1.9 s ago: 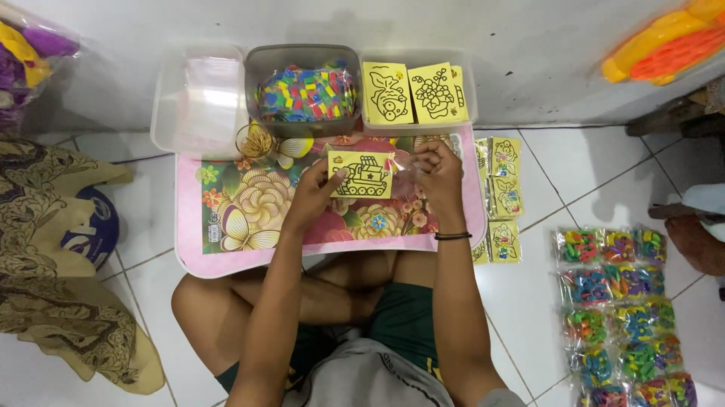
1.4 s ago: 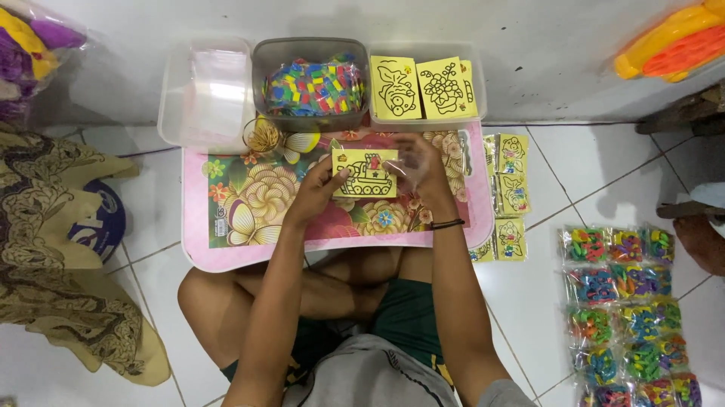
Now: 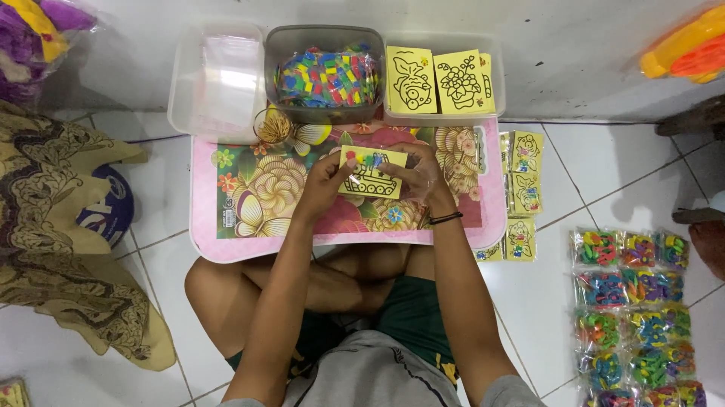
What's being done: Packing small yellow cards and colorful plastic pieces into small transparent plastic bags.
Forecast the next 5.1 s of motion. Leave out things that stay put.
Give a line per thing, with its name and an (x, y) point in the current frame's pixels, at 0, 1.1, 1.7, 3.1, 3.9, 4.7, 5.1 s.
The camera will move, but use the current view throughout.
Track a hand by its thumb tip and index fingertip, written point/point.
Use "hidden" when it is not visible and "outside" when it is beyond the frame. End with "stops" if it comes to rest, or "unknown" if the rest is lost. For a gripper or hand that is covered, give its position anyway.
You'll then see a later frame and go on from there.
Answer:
yellow card with tank drawing: (372, 172) (349, 158) (369, 150) (359, 156) (359, 156) (358, 154) (357, 149)
small transparent plastic bag: (384, 174) hidden (380, 149) (376, 155) (373, 155) (373, 152) (372, 147)
small packet of colorful pieces: (366, 159) hidden hidden (354, 144) (351, 145) stops
thin wooden stick: hidden hidden (274, 125) (398, 147) (369, 149) hidden hidden
left hand: (348, 163)/(359, 163) (329, 158)/(341, 151) (337, 163)/(352, 153) (331, 149)/(342, 142) (347, 159)/(343, 141) stops
right hand: (378, 166)/(382, 158) (308, 144)/(288, 119) (291, 137)/(286, 138) (417, 143)/(418, 141) (384, 148)/(378, 146) (429, 147)/(394, 133) (387, 155)/(413, 116)

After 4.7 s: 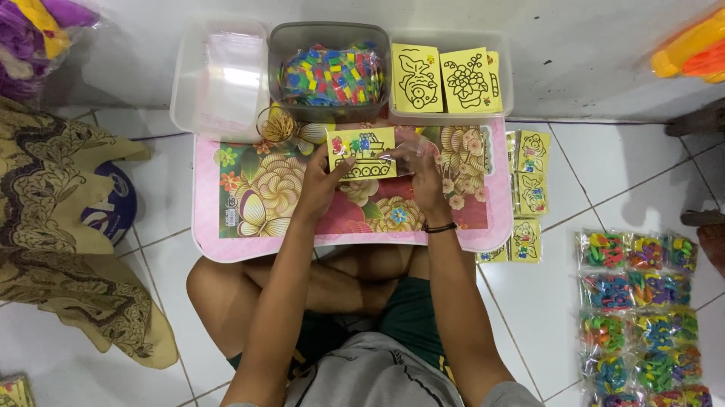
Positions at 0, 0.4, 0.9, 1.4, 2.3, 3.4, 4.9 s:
yellow card with tank drawing: (361, 154) (360, 150) (384, 185) (376, 188) (384, 178) (386, 162) (553, 224)
small transparent plastic bag: (377, 153) (376, 147) (382, 174) (377, 179) (384, 177) (386, 162) (553, 224)
small packet of colorful pieces: (355, 144) (351, 142) (383, 193) (371, 197) (382, 188) (385, 171) (551, 227)
left hand: (348, 160)/(345, 142) (347, 156)/(345, 138) (361, 166)/(355, 142) (356, 162)/(340, 139) (359, 162)/(360, 150) (359, 157)/(363, 161) (376, 143)/(380, 162)
right hand: (435, 149)/(399, 134) (391, 157)/(418, 117) (397, 152)/(423, 124) (398, 157)/(391, 151) (402, 146)/(402, 159) (408, 148)/(407, 142) (580, 226)/(577, 222)

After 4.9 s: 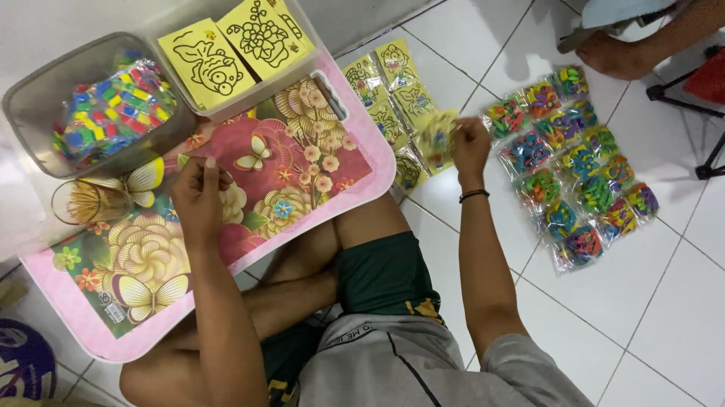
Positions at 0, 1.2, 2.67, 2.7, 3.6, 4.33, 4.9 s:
yellow card with tank drawing: (437, 136) (404, 167) hidden hidden hidden hidden hidden
small transparent plastic bag: (437, 136) (404, 167) hidden hidden hidden hidden hidden
small transparent plastic bag: hidden hidden outside outside outside (190, 197) (188, 162)
left hand: (206, 158)/(225, 174) (206, 158)/(225, 175) (189, 177)/(193, 181) (189, 176)/(193, 180) (187, 173)/(194, 168) (159, 189)/(190, 184) (183, 181)/(187, 183)
right hand: (460, 125)/(455, 123) (396, 173)/(397, 160) (29, 203)/(17, 194) (41, 207)/(28, 196) outside (199, 164)/(193, 153) (215, 150)/(207, 133)

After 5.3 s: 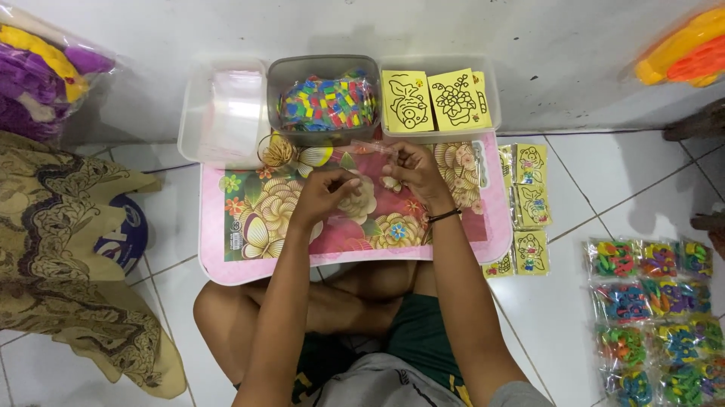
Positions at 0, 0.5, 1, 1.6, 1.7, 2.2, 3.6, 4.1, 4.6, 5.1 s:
small transparent plastic bag: (366, 165) (365, 192) (365, 193) (364, 193) (364, 193) (361, 193) (362, 196) (365, 194) (357, 207) (366, 205)
yellow card with fish drawing: (407, 102) (407, 102) (407, 102) (407, 102) (410, 95) (441, 138) (426, 147) (421, 157) (404, 173) (392, 185)
left hand: (354, 180)/(359, 187) (359, 185)/(357, 185) (359, 187)/(357, 187) (358, 185)/(356, 185) (358, 184)/(357, 186) (352, 181)/(354, 186) (356, 189)/(354, 186) (358, 192)/(357, 193) (360, 194)/(358, 200) (364, 200)/(356, 205)
right hand: (382, 170)/(386, 157) (445, 116)/(445, 112) (439, 119)/(460, 99) (415, 122)/(440, 114) (425, 107)/(437, 106) (440, 146)/(474, 120) (438, 169)/(447, 155) (439, 161)/(443, 149) (425, 167)/(422, 160) (404, 189)/(404, 175)

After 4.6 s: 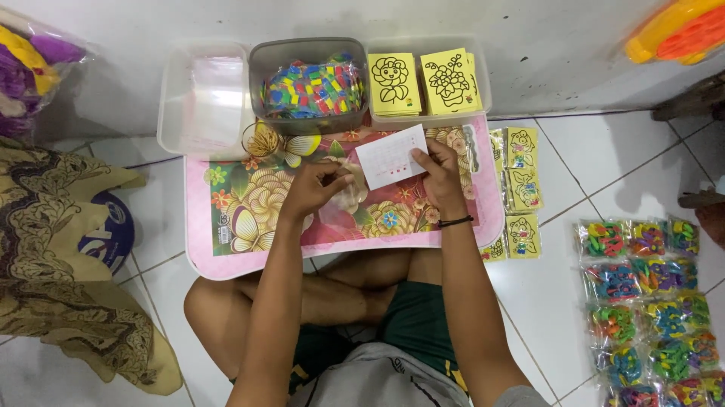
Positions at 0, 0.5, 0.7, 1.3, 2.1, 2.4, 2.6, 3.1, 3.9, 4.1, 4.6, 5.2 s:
small transparent plastic bag: (347, 193) (356, 191) (356, 194) (358, 176) (373, 164) (376, 164) (379, 161) (369, 164) (366, 162) (362, 165) (354, 163) (348, 158)
yellow card with fish drawing: (393, 157) (381, 170) (380, 174) (400, 168) (381, 160) (377, 162) (375, 161) (352, 166) (349, 162) (345, 166) (341, 165) (338, 161)
left hand: (349, 181)/(347, 186) (353, 186)/(346, 191) (354, 191)/(340, 196) (303, 153)/(346, 160) (339, 172)/(344, 166) (342, 178)/(343, 171) (344, 181)/(343, 174) (341, 175)/(335, 183) (338, 170)/(338, 166) (334, 164)/(339, 162) (325, 152)/(333, 142) (321, 150)/(326, 146)
right hand: (414, 150)/(411, 144) (394, 173)/(394, 159) (392, 174)/(391, 157) (422, 166)/(416, 161) (392, 166)/(399, 147) (400, 157)/(411, 147) (398, 159)/(406, 148) (395, 162)/(391, 156) (403, 161)/(392, 164) (398, 164)/(388, 166) (421, 116)/(419, 118) (300, 106)/(291, 89)

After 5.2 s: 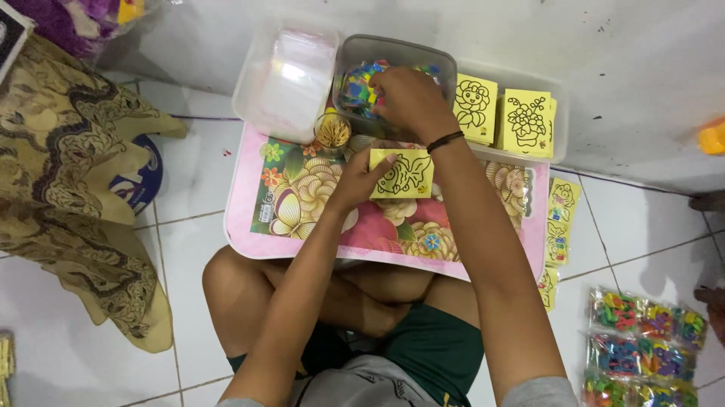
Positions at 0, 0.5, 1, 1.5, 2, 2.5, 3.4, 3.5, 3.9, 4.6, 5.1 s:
small transparent plastic bag: (415, 174) (417, 176) (417, 177) (420, 185) (421, 184) (421, 184) (427, 201) (427, 202) (422, 204) (430, 200) (423, 192)
yellow card with fish drawing: (401, 173) (403, 175) (400, 176) (403, 183) (402, 182) (400, 182) (411, 199) (411, 199) (408, 200) (416, 196) (408, 189)
small packet of colorful pieces: (375, 93) (401, 85) (506, 159) (444, 189) (433, 176) (439, 179) (418, 190) (415, 189) (410, 190) (408, 183) (401, 176)
left hand: (391, 159)/(395, 156) (395, 161)/(396, 161) (390, 159)/(396, 157) (392, 167)/(398, 170) (389, 168)/(396, 171) (385, 165)/(394, 166) (399, 188)/(404, 185) (401, 197)/(404, 188) (397, 195)/(401, 189) (401, 186)/(399, 192) (394, 173)/(398, 174)
right hand: (381, 109)/(378, 90) (400, 91)/(395, 86) (511, 171)/(510, 165) (452, 194)/(449, 183) (438, 181)/(457, 173) (450, 184)/(461, 162) (429, 192)/(438, 188) (428, 190)/(438, 186) (433, 195)/(431, 186) (424, 186)/(436, 183) (430, 187)/(440, 179)

